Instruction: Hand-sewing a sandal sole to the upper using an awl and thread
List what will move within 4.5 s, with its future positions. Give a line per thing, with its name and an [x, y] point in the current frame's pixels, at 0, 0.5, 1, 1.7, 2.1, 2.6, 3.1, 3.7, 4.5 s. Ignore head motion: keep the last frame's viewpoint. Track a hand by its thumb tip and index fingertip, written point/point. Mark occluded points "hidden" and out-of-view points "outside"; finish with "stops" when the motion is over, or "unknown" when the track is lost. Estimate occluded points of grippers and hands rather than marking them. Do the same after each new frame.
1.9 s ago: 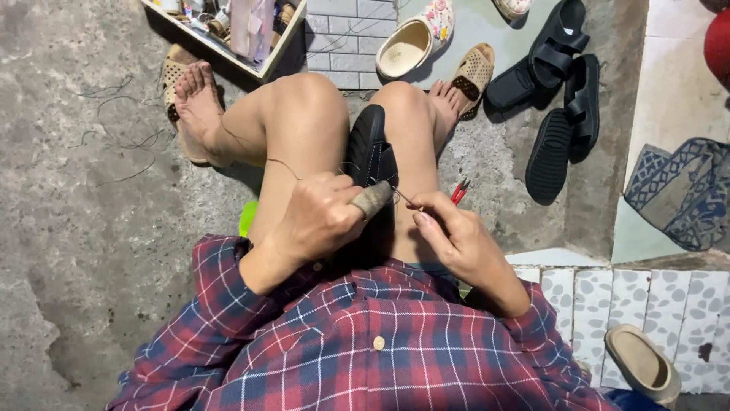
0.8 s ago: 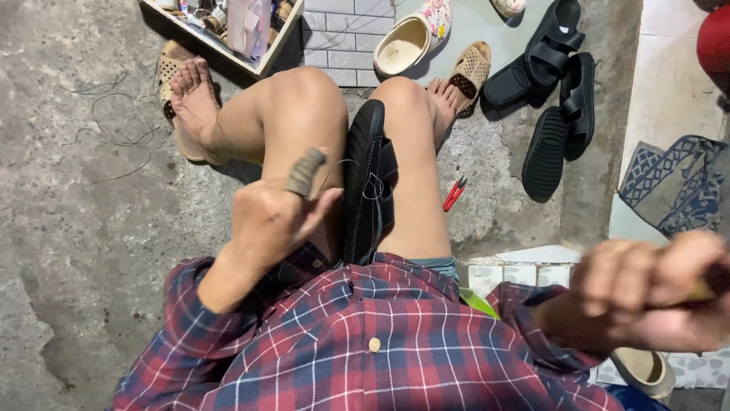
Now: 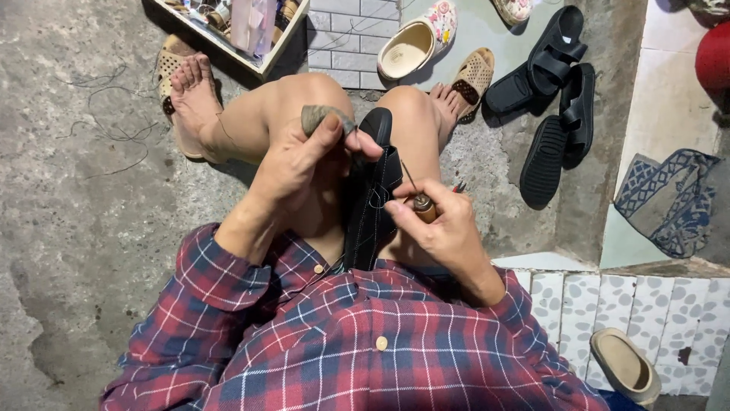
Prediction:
wooden-handled sewing awl: [422, 203] [422, 207] [420, 196] [416, 198] [405, 199] stops
black slide sandal with stitched sole: [371, 192] [371, 192] [371, 192] [371, 192] [363, 203] [360, 199] [351, 194] [372, 195] [372, 195]
dark sewing thread: [376, 194] [374, 188] [373, 172] [313, 146] [271, 134] [271, 134] [271, 134] [349, 179] [266, 179]
left hand: [333, 114]/[351, 148] [348, 57]/[362, 101] outside/[381, 26] [248, 92]/[231, 69] [357, 218]/[375, 114] [365, 213]/[359, 140] [369, 213]/[364, 125] [341, 187]/[312, 196] [344, 184]/[328, 188]
right hand: [390, 209]/[394, 195] [389, 211]/[386, 203] [389, 206]/[383, 202] [412, 209]/[395, 173] [406, 215]/[384, 181] [417, 213]/[385, 174] [405, 209]/[379, 180] [397, 199]/[380, 178] [399, 203]/[378, 178]

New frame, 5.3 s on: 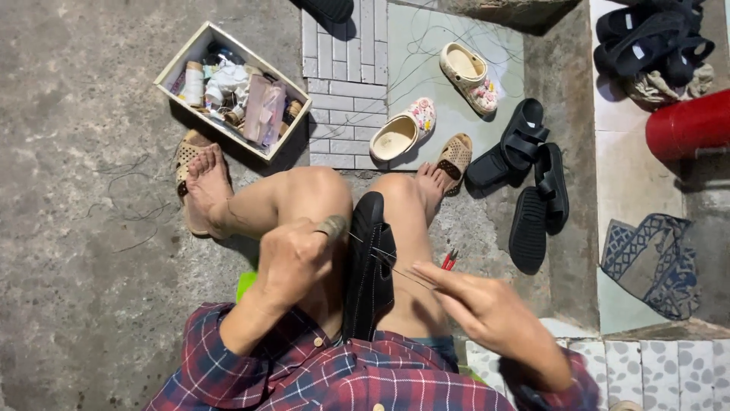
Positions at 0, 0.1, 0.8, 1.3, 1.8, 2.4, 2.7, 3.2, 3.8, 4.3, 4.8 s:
wooden-handled sewing awl: [433, 288] [420, 289] [451, 253] [441, 268] [429, 262] [414, 264] [405, 257] [407, 255] [617, 244] [399, 255] [401, 253]
dark sewing thread: [365, 243] [365, 242] [382, 247] [386, 247] [376, 247] [368, 247] [361, 244] [355, 240] [360, 252] [359, 247] [362, 255]
left hand: [324, 246]/[326, 235] [313, 233]/[309, 233] [363, 257]/[367, 232] [366, 253]/[343, 265] [359, 243]/[336, 260] [348, 255]/[346, 259] [348, 258]/[342, 268] [341, 261]/[336, 274] [334, 256]/[339, 237] [337, 271]/[311, 282] [322, 182]/[346, 204]
right hand: [442, 299]/[416, 267] [424, 300]/[404, 274] [443, 266]/[440, 225] [429, 277]/[417, 240] [422, 272]/[413, 246] [408, 269]/[400, 255] [404, 263]/[398, 252] [404, 262]/[394, 249] [608, 254]/[606, 220] [377, 253]/[376, 233] [380, 268]/[379, 261]

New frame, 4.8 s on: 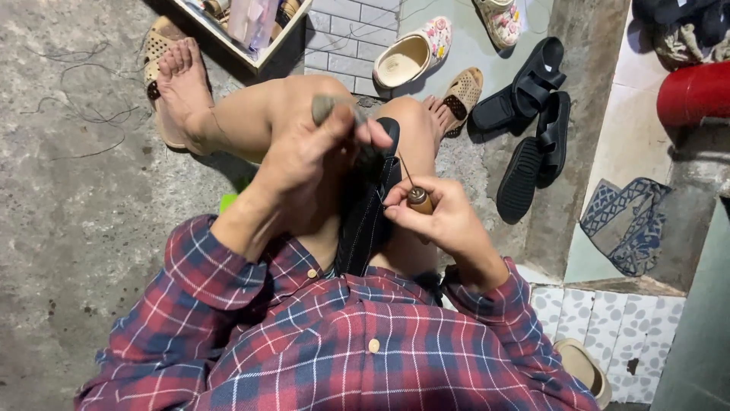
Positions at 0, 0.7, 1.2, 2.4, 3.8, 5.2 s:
dark sewing thread: [380, 194] [383, 173] [327, 148] [258, 120] [370, 188] [392, 183]
left hand: [348, 102]/[369, 134] [374, 2]/[384, 41] [287, 117]/[288, 81] [379, 214]/[382, 126] [358, 191]/[339, 183] [373, 192]/[343, 212]
right hand: [391, 211]/[392, 203] [393, 193]/[393, 191] [417, 216]/[394, 182] [411, 210]/[389, 179] [431, 214]/[408, 193] [432, 208]/[419, 203]

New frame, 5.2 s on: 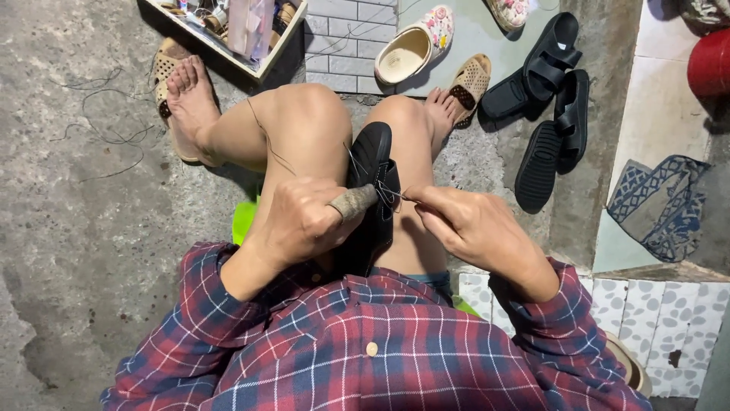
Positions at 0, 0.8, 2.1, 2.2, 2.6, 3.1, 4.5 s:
wooden-handled sewing awl: [417, 202] [414, 217] [431, 220] [433, 213] [425, 187] [413, 200] [400, 195]
black slide sandal with stitched sole: [372, 196] [372, 196] [372, 196] [372, 196] [372, 196] [372, 196] [358, 214]
dark sewing thread: [382, 188] [386, 189] [382, 211] [385, 212] [378, 178] [328, 160] [245, 137]
left hand: [360, 199]/[332, 221] [335, 189]/[328, 165] [387, 26]/[398, 74] outside/[412, 52] outside/[367, 4] [298, 113]/[298, 66] [376, 213]/[365, 133]
right hand: [425, 211]/[413, 206] [424, 222]/[407, 217] [401, 232]/[396, 228] [404, 227]/[399, 222] [397, 198]/[393, 192] [416, 216]/[392, 183] [397, 208]/[381, 181]

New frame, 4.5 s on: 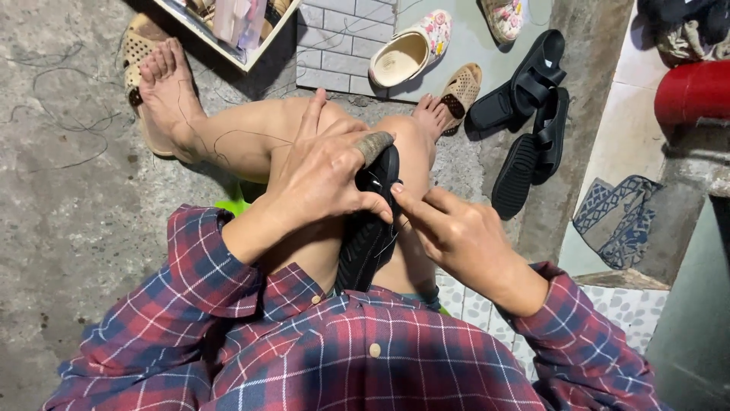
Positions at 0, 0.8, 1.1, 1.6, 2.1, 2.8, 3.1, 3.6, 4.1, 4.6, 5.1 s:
wooden-handled sewing awl: [415, 205] [417, 206] [419, 210] [459, 234] [449, 220] [458, 215] [457, 214] [442, 210] [433, 205] [431, 209] [533, 227]
black slide sandal with stitched sole: [368, 220] [384, 210] stops
dark sewing thread: [257, 134] [268, 198] [372, 195] [392, 199] [410, 199] [311, 163] [309, 151] [404, 179] [402, 184] [397, 182] [413, 184]
left hand: [388, 221]/[382, 138] [372, 206]/[382, 205] [370, 211]/[356, 199] [355, 178]/[345, 176] [389, 202]/[383, 197] [416, 208]/[385, 219] [415, 205]/[376, 208] [402, 207]/[378, 216] [381, 210]/[367, 217] [377, 212]/[365, 223] [381, 210]/[368, 205]
right hand: [411, 218]/[398, 190] [420, 212]/[401, 198] [420, 216]/[399, 201] [479, 249]/[449, 215] [456, 235]/[436, 211] [459, 226]/[445, 210] [460, 224]/[446, 207] [444, 218]/[436, 210] [433, 211]/[430, 207] [433, 218]/[424, 210] [526, 209]/[516, 190]

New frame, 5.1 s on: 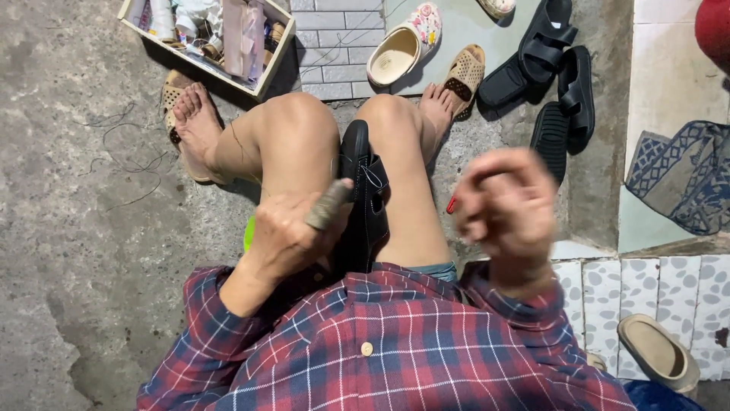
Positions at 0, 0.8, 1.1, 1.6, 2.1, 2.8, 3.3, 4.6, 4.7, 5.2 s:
wooden-handled sewing awl: [493, 200] [390, 192] [400, 200] [405, 185] [399, 191] [387, 196] [382, 188] [387, 175] stops
black slide sandal with stitched sole: [362, 195] [362, 195] [362, 195] [362, 195] [362, 195] [347, 220] [343, 215] [340, 207] stops
dark sewing thread: [370, 176] [365, 190] [365, 200] [363, 192] [347, 177] [247, 140] stops
left hand: [342, 205]/[330, 203] [296, 147]/[325, 165] [310, 102]/[338, 137] [313, 7]/[341, 53] [268, 50]/[262, 66] [348, 229]/[348, 148] [360, 219]/[329, 180] [357, 213]/[326, 186] [356, 216]/[328, 183] [353, 217]/[329, 179]
right hand: [482, 182]/[469, 164] [369, 189]/[365, 181] [379, 212]/[375, 207] [377, 204]/[376, 204] [395, 202]/[377, 171] [415, 206]/[366, 185] [410, 194]/[367, 175] [420, 179]/[370, 174] [417, 174]/[370, 172] [407, 170]/[361, 172]

